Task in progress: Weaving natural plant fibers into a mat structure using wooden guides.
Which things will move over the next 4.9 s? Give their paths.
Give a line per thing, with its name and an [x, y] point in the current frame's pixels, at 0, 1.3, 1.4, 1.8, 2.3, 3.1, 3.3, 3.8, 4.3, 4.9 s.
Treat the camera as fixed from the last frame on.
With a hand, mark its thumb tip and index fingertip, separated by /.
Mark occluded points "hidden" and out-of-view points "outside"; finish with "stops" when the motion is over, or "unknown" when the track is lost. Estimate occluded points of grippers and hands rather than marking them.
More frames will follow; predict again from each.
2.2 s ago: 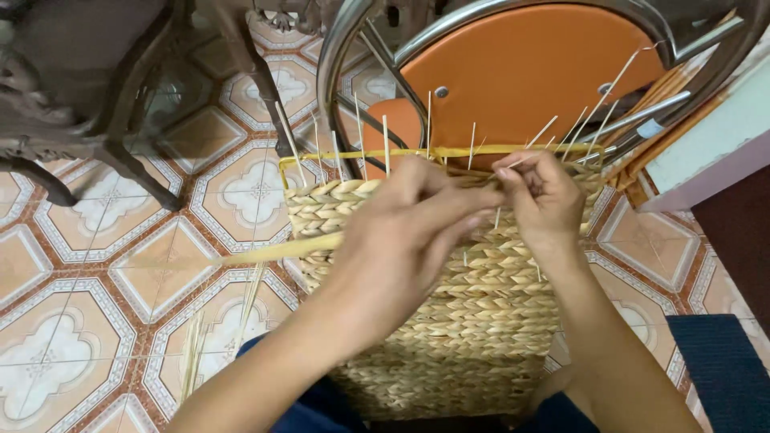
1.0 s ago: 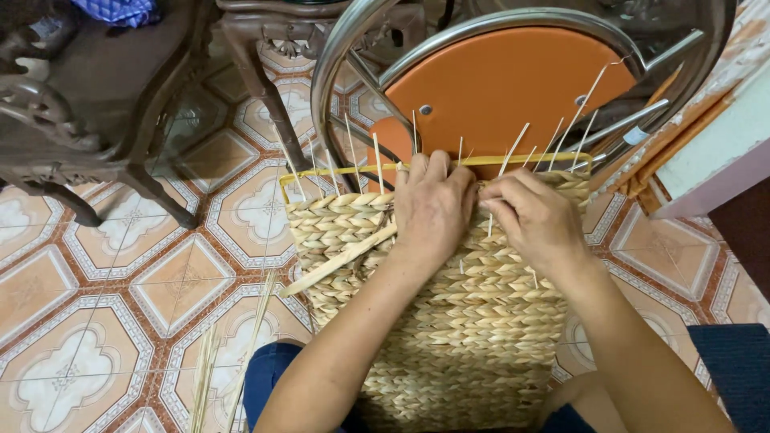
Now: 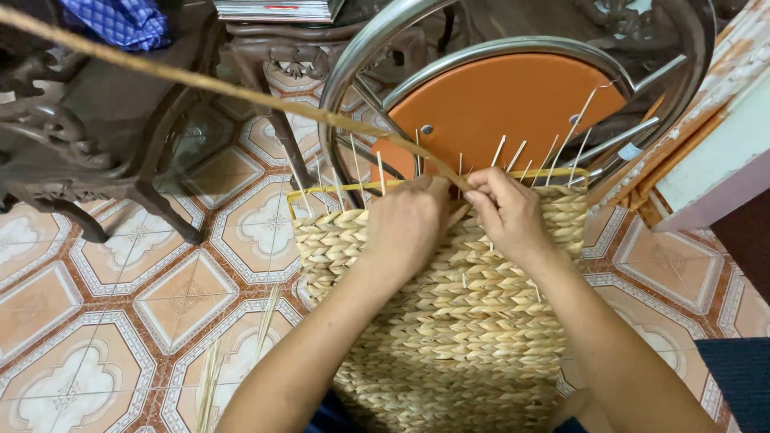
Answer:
woven fiber mat on yellow frame: [445, 301] [447, 306] [451, 307] [447, 306] [446, 308] [451, 305] [446, 304] [453, 302] [450, 312] [456, 323]
wide pale fiber strand: hidden [439, 242] [406, 241] [278, 240] [294, 198] [313, 143] [432, 145] [462, 203] [505, 256] [561, 233]
thin tan fiber strand: [241, 93] [340, 215] [309, 236] [225, 263] [221, 222] [393, 401] stops
left hand: [451, 195]/[442, 190] [440, 218]/[429, 194] [448, 239]/[447, 193] [421, 207]/[417, 199] [425, 214]/[423, 198] [439, 210]/[428, 190] [447, 191]/[440, 177] [434, 201]/[427, 195] [444, 216]/[436, 212] [439, 215]/[434, 222]
right hand: [471, 191]/[472, 185] [471, 192]/[465, 186] [474, 188]/[470, 182] [461, 203]/[457, 188] [453, 190]/[459, 179] [466, 221]/[452, 193] [458, 223]/[450, 197] [459, 178]/[467, 148] [454, 200]/[455, 189] [461, 215]/[465, 208]

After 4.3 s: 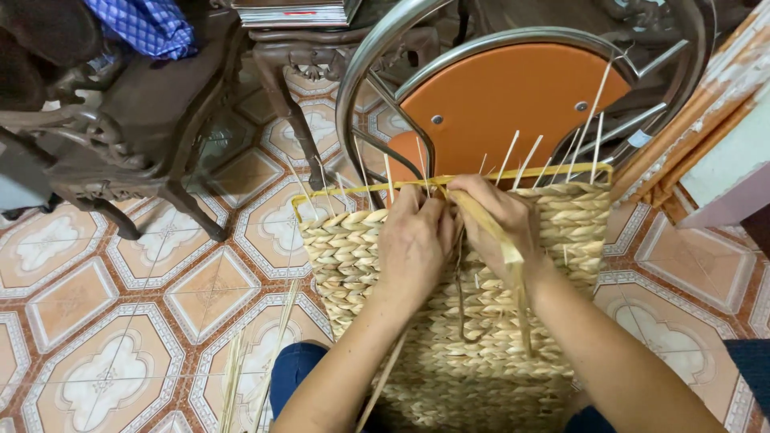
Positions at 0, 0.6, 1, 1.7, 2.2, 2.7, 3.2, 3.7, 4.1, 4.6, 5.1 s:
woven fiber mat on yellow frame: [455, 304] [461, 315] [459, 309] [457, 313] [454, 321] [460, 319] [458, 329] [460, 332] [460, 332] [456, 327] [464, 329]
wide pale fiber strand: [508, 250] [563, 235] [482, 276] [513, 264] [506, 299] [503, 298] [536, 294] [547, 301] [462, 248] [392, 296] [370, 302]
left hand: [449, 213]/[442, 210] [444, 212]/[440, 219] [445, 201]/[436, 205] [427, 203]/[423, 203] [424, 241]/[419, 247] [427, 237]/[412, 237] [389, 247]/[389, 245] [387, 269]/[383, 271] [405, 268]/[410, 265] [380, 302]/[383, 288] [334, 301]/[353, 296]
right hand: [459, 197]/[458, 187] [465, 211]/[469, 205] [466, 204]/[462, 189] [462, 207]/[470, 197] [459, 217]/[465, 206] [468, 215]/[475, 197] [480, 225]/[488, 195] [491, 233]/[494, 209] [476, 242]/[490, 224] [471, 235]/[490, 220] [494, 224]/[504, 218]

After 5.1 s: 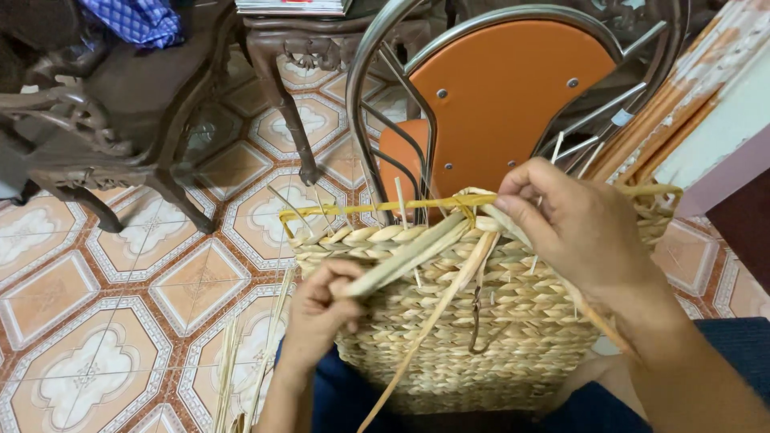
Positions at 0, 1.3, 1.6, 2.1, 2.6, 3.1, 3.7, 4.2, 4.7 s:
woven fiber mat on yellow frame: [472, 301] [473, 301] [477, 299] [476, 299] [481, 297] stops
wide pale fiber strand: [385, 272] [322, 265] [257, 289] [306, 278] [316, 285] [330, 297] [330, 297] [330, 297] [422, 247]
thin tan fiber strand: [427, 327] [427, 327] [427, 327] [481, 225] [308, 231] [282, 174] [438, 71] [297, 218] [315, 198]
left hand: [340, 279]/[358, 275] [247, 276]/[264, 276] [242, 293]/[265, 298] [482, 246]/[454, 230] [429, 217]/[431, 205] [462, 230]/[449, 213] [452, 200]/[446, 196] [467, 226]/[471, 217] [395, 211]/[393, 203]
right hand: [502, 198]/[510, 192] [511, 187]/[510, 184] [510, 187]/[510, 186] [505, 182]/[503, 169] [464, 220]/[459, 193] [466, 204]/[466, 187] [482, 192]/[487, 188] [464, 197]/[459, 189] [469, 191]/[469, 183]

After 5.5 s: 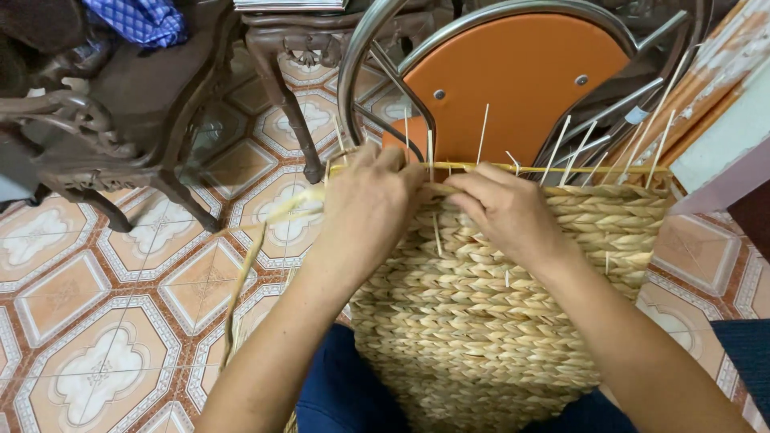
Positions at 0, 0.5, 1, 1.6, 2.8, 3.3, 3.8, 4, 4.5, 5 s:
woven fiber mat on yellow frame: [487, 292] [485, 287] [490, 286] [484, 293] [458, 297] [468, 294] [475, 279] [475, 295] [474, 340] [471, 312]
wide pale fiber strand: [283, 210] [306, 161] [306, 247] [363, 200] hidden hidden [365, 207] [352, 237] [338, 325] [371, 243]
left hand: [422, 196]/[426, 177] [449, 190]/[445, 185] [401, 204]/[387, 192] [350, 205]/[352, 208] [321, 236]/[318, 242] [315, 205]/[306, 212] [334, 221]/[335, 223] [324, 253]/[324, 254] [302, 329]/[302, 325] [347, 251]/[348, 255]
right hand: [450, 200]/[451, 182] [473, 179]/[467, 170] [453, 188]/[451, 180] [655, 234]/[663, 215] [656, 312]/[631, 281] [639, 266]/[627, 256] [638, 278]/[623, 265] [648, 300]/[629, 308] [677, 343]/[660, 331] [600, 290]/[589, 283]

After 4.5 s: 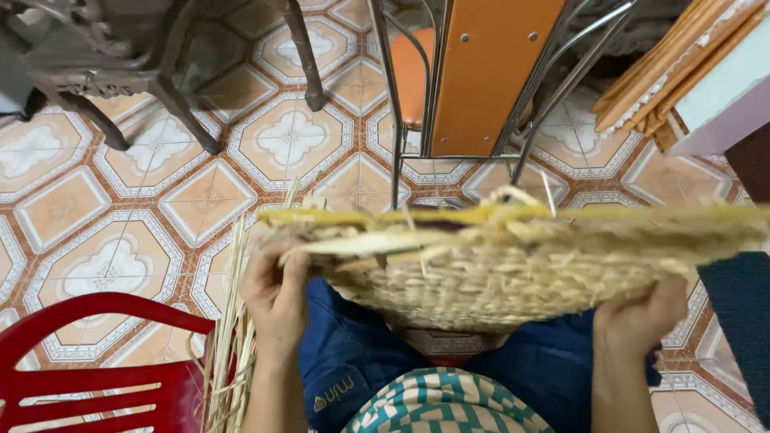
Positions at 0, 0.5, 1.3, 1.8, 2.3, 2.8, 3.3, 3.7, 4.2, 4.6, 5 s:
woven fiber mat on yellow frame: [475, 262] [471, 242] [479, 264] [485, 262] [482, 263] [466, 244] [463, 240] [461, 240] [463, 241] [453, 235] [451, 232]
wide pale fiber strand: [337, 245] [372, 167] [384, 203] [384, 196] [389, 202] [376, 190] [344, 164] [295, 159] [288, 159] stops
thin tan fiber strand: [376, 232] [376, 232] [376, 232] [376, 232] [376, 232] [376, 232] [376, 232] [347, 247] [426, 210] [307, 213] [317, 143]
left hand: [301, 245]/[301, 240] [346, 174]/[347, 179] [362, 211]/[360, 217] [378, 200]/[376, 205] [371, 208]/[370, 212] [354, 189]/[345, 193] [326, 158]/[306, 148] [423, 215]/[415, 198] [405, 220]/[401, 212] [388, 198]/[389, 182] [416, 201]/[408, 182]
right hand: [676, 270]/[660, 260] [602, 225]/[591, 218] [611, 259]/[594, 250] [616, 247]/[601, 240] [610, 249]/[596, 247] [469, 194]/[468, 176] [447, 180]/[447, 175] [447, 181]/[448, 176] [465, 177]/[459, 171] [431, 203]/[425, 179] [436, 185]/[435, 176]

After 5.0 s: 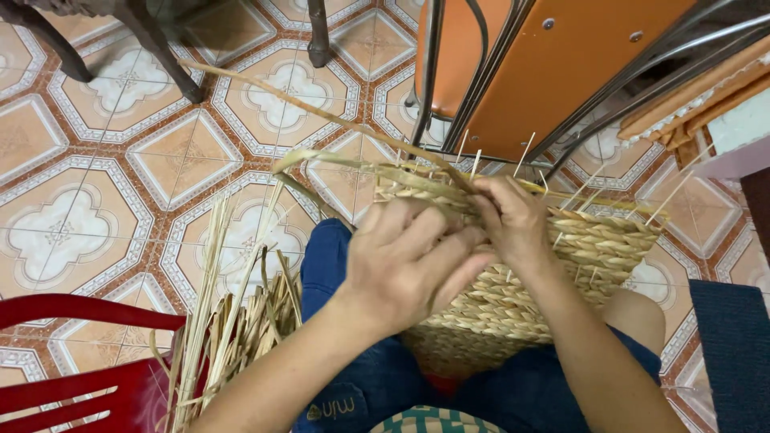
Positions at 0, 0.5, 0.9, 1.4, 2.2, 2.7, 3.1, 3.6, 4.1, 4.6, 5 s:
wide pale fiber strand: [313, 155] [335, 260] [332, 276] [339, 268] [394, 195] [426, 200] [338, 247] [381, 182] [324, 180] [308, 182] [308, 182]
thin tan fiber strand: [337, 120] [528, 64] [337, 192] [351, 194] hidden hidden hidden [373, 240] [336, 280] [314, 206] [281, 185]
left hand: [476, 241]/[471, 218] [475, 194]/[468, 183] [468, 209]/[461, 192] [436, 228]/[458, 188] [438, 199]/[437, 185] [454, 188]/[455, 180] [426, 201]/[414, 169] [372, 181]/[361, 193] [444, 212]/[431, 198] [423, 195]/[418, 188] [423, 193]/[408, 182]
right hand: [473, 195]/[474, 185] [491, 191]/[489, 182] [476, 188]/[471, 181] [486, 182]/[484, 176] [466, 188]/[466, 179] [477, 182]/[477, 173] [457, 188]/[451, 181] [458, 176]/[461, 174] [457, 180]/[460, 177] [459, 184]/[458, 172] [439, 182]/[442, 175]

